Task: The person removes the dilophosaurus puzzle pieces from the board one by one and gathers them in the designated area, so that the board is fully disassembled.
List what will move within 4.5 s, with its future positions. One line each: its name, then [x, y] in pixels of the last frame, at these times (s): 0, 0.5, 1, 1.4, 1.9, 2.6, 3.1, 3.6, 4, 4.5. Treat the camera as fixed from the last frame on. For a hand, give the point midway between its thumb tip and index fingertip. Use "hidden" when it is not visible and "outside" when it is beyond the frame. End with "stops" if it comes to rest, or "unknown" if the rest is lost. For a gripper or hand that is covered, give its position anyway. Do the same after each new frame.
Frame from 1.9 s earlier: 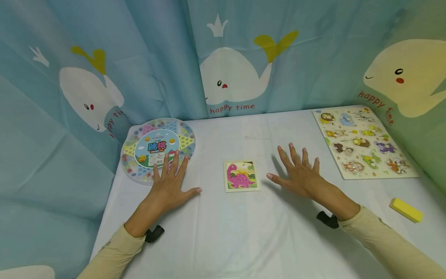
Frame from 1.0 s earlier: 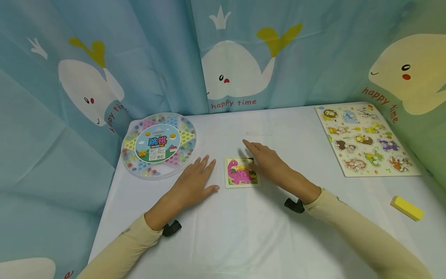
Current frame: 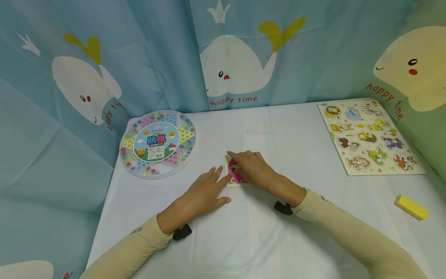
puzzle piece with pink dinosaur head: [233, 163] [233, 163] [233, 163] hidden hidden [232, 163] [232, 162] [240, 154] [266, 147] [277, 151]
right hand: [240, 163] [238, 163] [238, 164] [239, 166] [239, 165] [238, 165] [237, 164] [249, 151] [275, 144] [286, 148]

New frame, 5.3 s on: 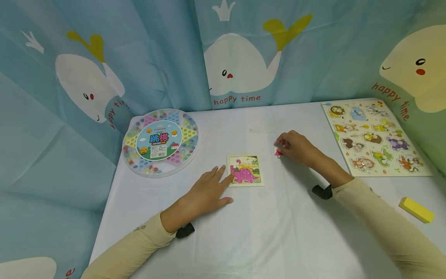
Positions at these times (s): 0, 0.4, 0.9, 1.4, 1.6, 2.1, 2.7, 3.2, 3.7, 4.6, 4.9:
right hand: [286, 148] [268, 152] [249, 166] [249, 162] stops

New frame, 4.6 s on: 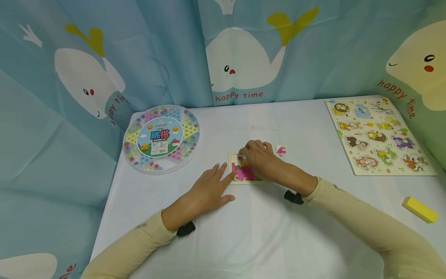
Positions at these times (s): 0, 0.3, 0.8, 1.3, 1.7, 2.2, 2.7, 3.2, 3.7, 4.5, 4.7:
white puzzle piece with pink spot: [242, 159] [242, 159] [245, 158] [247, 156] [273, 144] [301, 148] [297, 150] stops
right hand: [254, 161] [253, 160] [253, 161] [259, 156] [285, 143] [312, 146] [307, 147] [279, 151] [263, 161] stops

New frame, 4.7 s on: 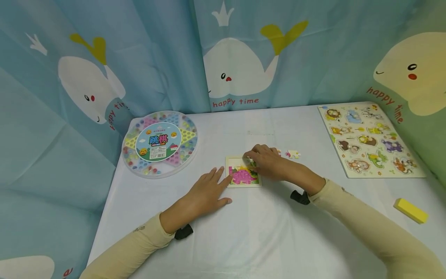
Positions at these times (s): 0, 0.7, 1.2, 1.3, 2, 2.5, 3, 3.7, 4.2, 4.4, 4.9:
white and green foliage puzzle piece: [250, 162] [250, 161] [277, 146] [287, 143] [310, 154] stops
pink and green dinosaur neck puzzle piece: [234, 171] [234, 171] [234, 171] [234, 171] [234, 171] [234, 171] [234, 171] [233, 170] [234, 170] [235, 171] [264, 152]
right hand: [256, 165] [259, 163] [286, 146] [296, 142] [321, 151] [306, 146] [247, 168] [243, 173] [245, 172] [246, 171] [275, 152]

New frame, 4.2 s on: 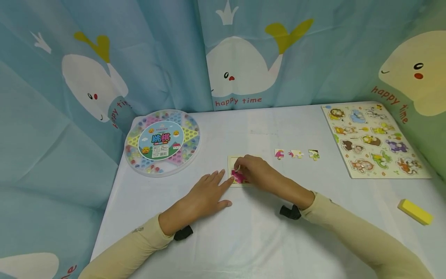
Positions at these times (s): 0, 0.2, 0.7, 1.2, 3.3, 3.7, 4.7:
pink and green dinosaur neck puzzle piece: [237, 170] [238, 170] [267, 152] [282, 165] stops
pink and yellow dinosaur back puzzle piece: [246, 172] [246, 172] [246, 172] [246, 172] [246, 169] [258, 161] [299, 167]
right hand: [247, 172] [249, 170] [278, 152] [293, 164] [252, 170] [268, 161] [308, 164]

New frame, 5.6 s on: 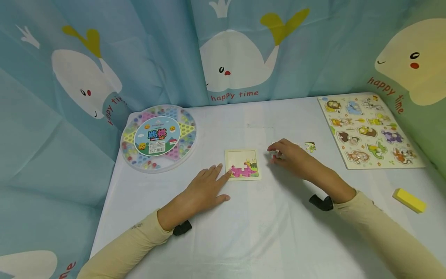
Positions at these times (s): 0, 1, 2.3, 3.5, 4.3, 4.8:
green and yellow dinosaur tail puzzle piece: [252, 164] [251, 163] [307, 143] hidden [314, 161] [314, 161]
right hand: [279, 157] [258, 166] [319, 144] [297, 157] [241, 173] [241, 172]

